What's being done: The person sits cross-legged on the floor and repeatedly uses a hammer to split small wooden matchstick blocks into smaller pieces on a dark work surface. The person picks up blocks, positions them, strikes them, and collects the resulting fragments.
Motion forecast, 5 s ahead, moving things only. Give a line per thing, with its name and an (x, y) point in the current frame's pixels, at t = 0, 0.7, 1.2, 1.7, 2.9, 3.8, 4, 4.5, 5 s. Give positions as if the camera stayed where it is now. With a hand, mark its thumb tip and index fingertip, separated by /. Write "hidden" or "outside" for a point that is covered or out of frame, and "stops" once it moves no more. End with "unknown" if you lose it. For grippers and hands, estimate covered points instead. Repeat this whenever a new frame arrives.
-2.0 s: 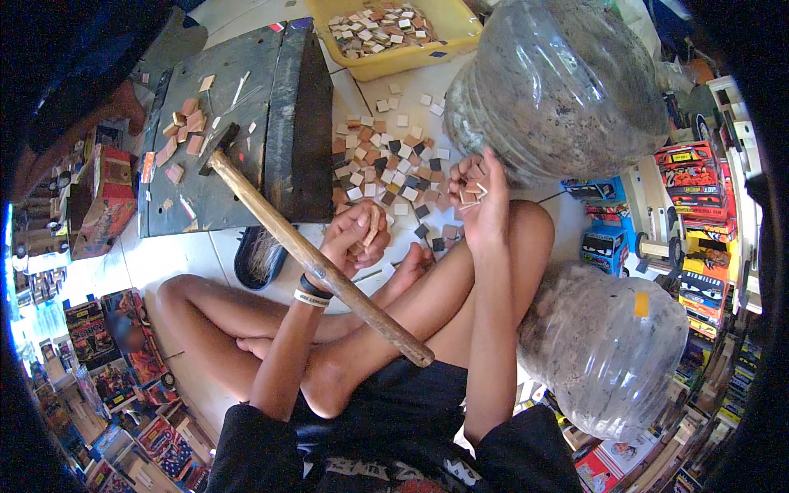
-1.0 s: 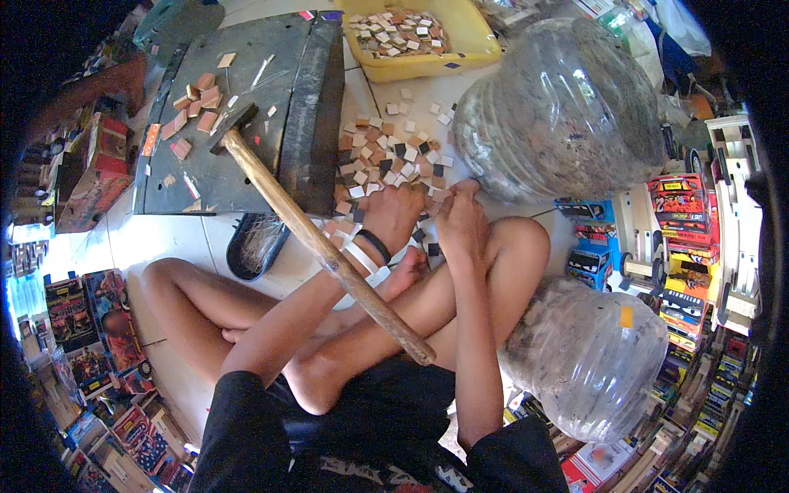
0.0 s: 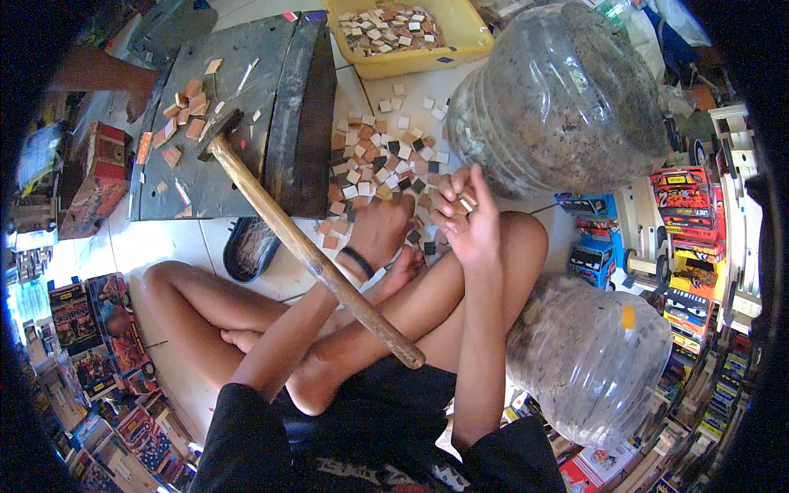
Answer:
handful of small wooden squares: (388, 216) (312, 314) (310, 258) (358, 205) (347, 192) (348, 179) (349, 179) (353, 175) (353, 172)
handful of small wooden squares: (466, 203) (412, 192) (423, 184) (443, 169) (398, 160) (419, 135) (424, 154) (439, 181) (427, 170)
left hand: (410, 221)/(401, 214) (304, 286)/(319, 294) (332, 243)/(331, 232) (369, 195)/(355, 171) (356, 193)/(352, 169) (362, 190)/(356, 172) (361, 182)/(358, 173) (368, 173)/(367, 166) (359, 147)/(365, 154)
right hand: (477, 167)/(456, 184) (390, 187)/(382, 169) (404, 163)/(409, 166) (441, 145)/(438, 163) (370, 157)/(380, 151) (407, 114)/(400, 116) (408, 140)/(406, 145) (408, 171)/(425, 170) (417, 144)/(407, 164)

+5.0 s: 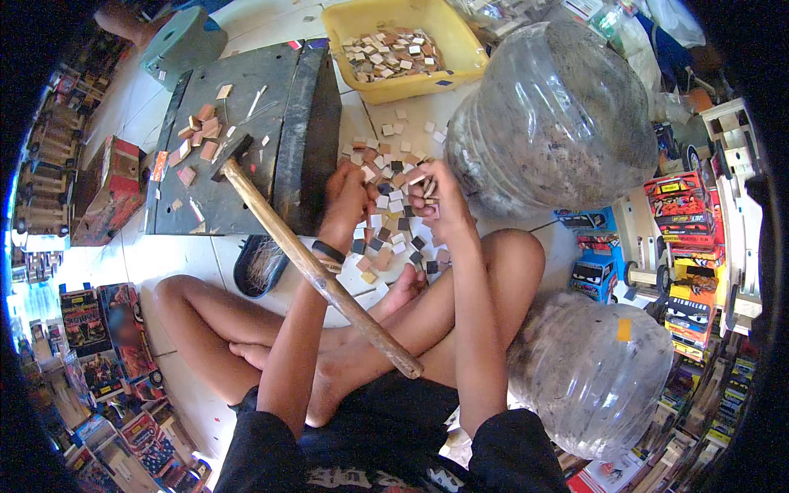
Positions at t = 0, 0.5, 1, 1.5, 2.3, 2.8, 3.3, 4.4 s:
handful of small wooden squares: (357, 194) (366, 219) (361, 217) (365, 224) (292, 332) (188, 137) (193, 145) (193, 145)
handful of small wooden squares: (428, 191) (429, 180) (403, 165) (413, 157) (409, 154) (198, 121) (209, 135) (209, 135)
left hand: (363, 170)/(369, 177) (366, 193)/(378, 201) (369, 211)/(361, 195) (378, 208)/(375, 210) (278, 293)/(292, 311) (183, 111)/(196, 109) (147, 133)/(171, 120) (372, 243)/(369, 213)
right hand: (418, 166)/(409, 185) (429, 146)/(414, 161) (377, 153)/(375, 139) (400, 137)/(399, 137) (409, 108)/(392, 115) (179, 103)/(189, 118) (176, 81)/(167, 98) (390, 187)/(392, 176)

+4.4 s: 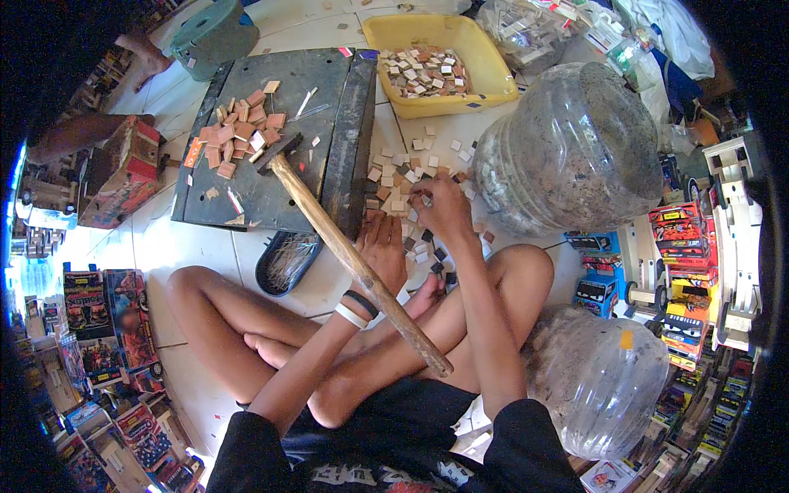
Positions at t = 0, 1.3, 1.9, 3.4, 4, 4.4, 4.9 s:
small bunch of brown wooden squares: hidden hidden (385, 192) (379, 175) (375, 162) (395, 135) (365, 212)
small bunch of brown wooden squares: hidden (409, 186) (422, 182) (435, 206) (434, 207) (426, 212) (410, 224)
left hand: (393, 251)/(393, 222) (391, 217)/(385, 182) (392, 196)/(389, 170) (387, 183)/(390, 163) (388, 162)/(390, 151) (397, 111)/(417, 110) (378, 219)/(371, 214)
right hand: (414, 199)/(417, 189) (396, 187)/(389, 170) (407, 185)/(402, 164) (412, 215)/(412, 200) (416, 216)/(410, 201) (405, 222)/(398, 210) (389, 237)/(393, 226)

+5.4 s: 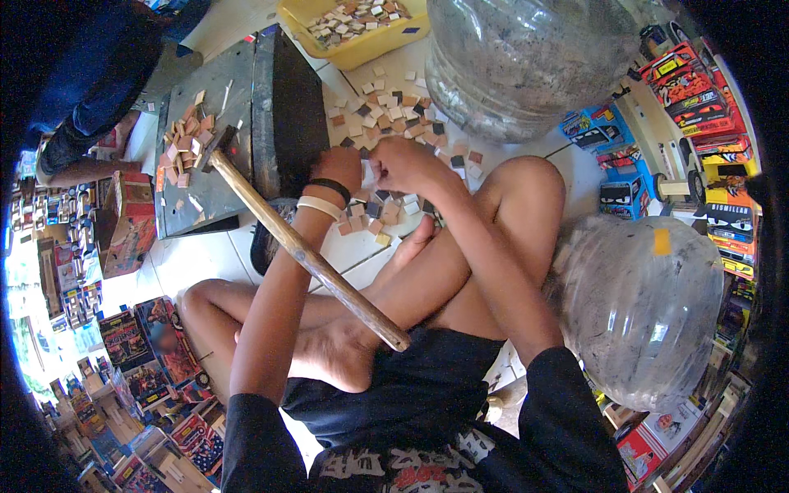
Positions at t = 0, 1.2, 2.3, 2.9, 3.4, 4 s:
small bunch of brown wooden squares: (339, 166) (318, 247) (337, 254) stops
small bunch of brown wooden squares: (397, 164) (392, 163) (401, 140) (387, 127) (384, 136) (416, 124)
left hand: (355, 172)/(349, 167) (344, 229)/(329, 215) (361, 232)/(331, 212) (365, 228)/(352, 215) (359, 230)/(337, 211) (353, 234)/(342, 223)
right hand: (380, 181)/(383, 171) (367, 169)/(373, 166) (375, 127)/(381, 134) (368, 130)/(357, 119) (357, 139)/(360, 129) (418, 80)/(400, 105)

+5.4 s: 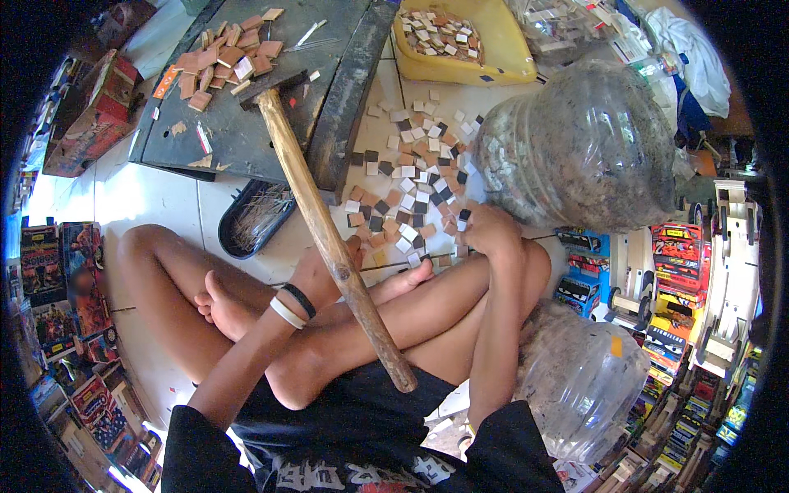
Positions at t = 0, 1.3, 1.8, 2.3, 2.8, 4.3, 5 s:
wooden-handled hammer: (327, 232) (327, 232) (327, 232) (327, 232) (327, 232) (327, 232) (371, 205)
small bunch of brown wooden squares: (335, 261) (374, 251) (364, 261) (362, 231) (350, 234) (200, 85) (200, 85)
small bunch of brown wooden squares: (483, 229) (470, 229) (456, 246) (451, 223) (481, 226) (222, 59) (222, 59)
left hand: (367, 262)/(358, 250) (411, 267)/(414, 250) (402, 285)/(404, 278) (383, 240)/(395, 211) (374, 230)/(370, 198) (171, 86)/(182, 61) (185, 125)/(181, 111)
right hand: (464, 236)/(470, 227) (454, 253)/(459, 230) (439, 268)/(438, 264) (421, 220)/(419, 214) (461, 221)/(472, 219) (235, 20)/(238, 19) (386, 226)/(401, 180)

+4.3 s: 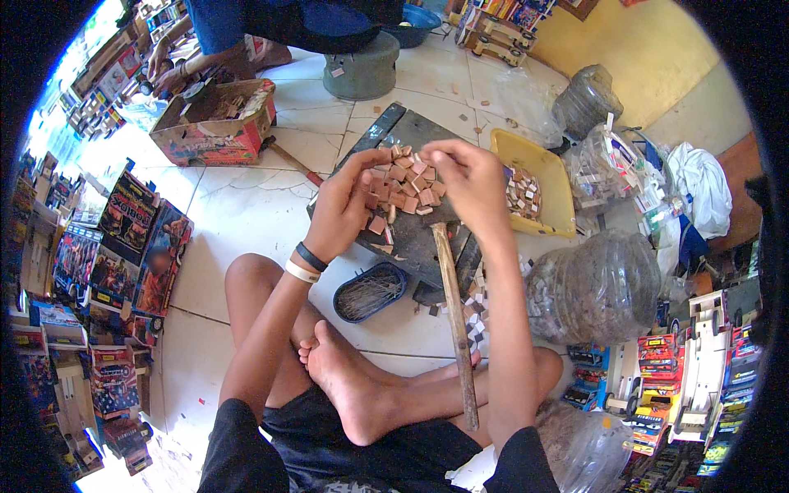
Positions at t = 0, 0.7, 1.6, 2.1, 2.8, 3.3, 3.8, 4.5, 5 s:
wooden-handled hammer: (455, 317) (485, 309) (479, 297) (479, 297) (479, 297) (479, 297) (479, 297) (480, 308) (476, 308)
thin metal nail: hidden hidden (456, 194) (457, 192) (450, 258) (438, 290) (437, 246) (432, 227) (432, 226)
left hand: (370, 176)/(379, 160) (357, 207)/(357, 194) (426, 252)/(431, 221) (416, 247)/(415, 209) (424, 268)/(440, 254) (417, 295)/(432, 281) (423, 246)/(436, 239) (426, 219)/(427, 215) (425, 218)/(425, 215)
right hand: (432, 160)/(427, 155) (475, 325)/(489, 298) (464, 193)/(465, 188) (468, 191)/(467, 184) (466, 259)/(465, 248) (455, 294)/(457, 289) (484, 288)/(497, 270) (473, 334)/(477, 310) (468, 335)/(473, 309)

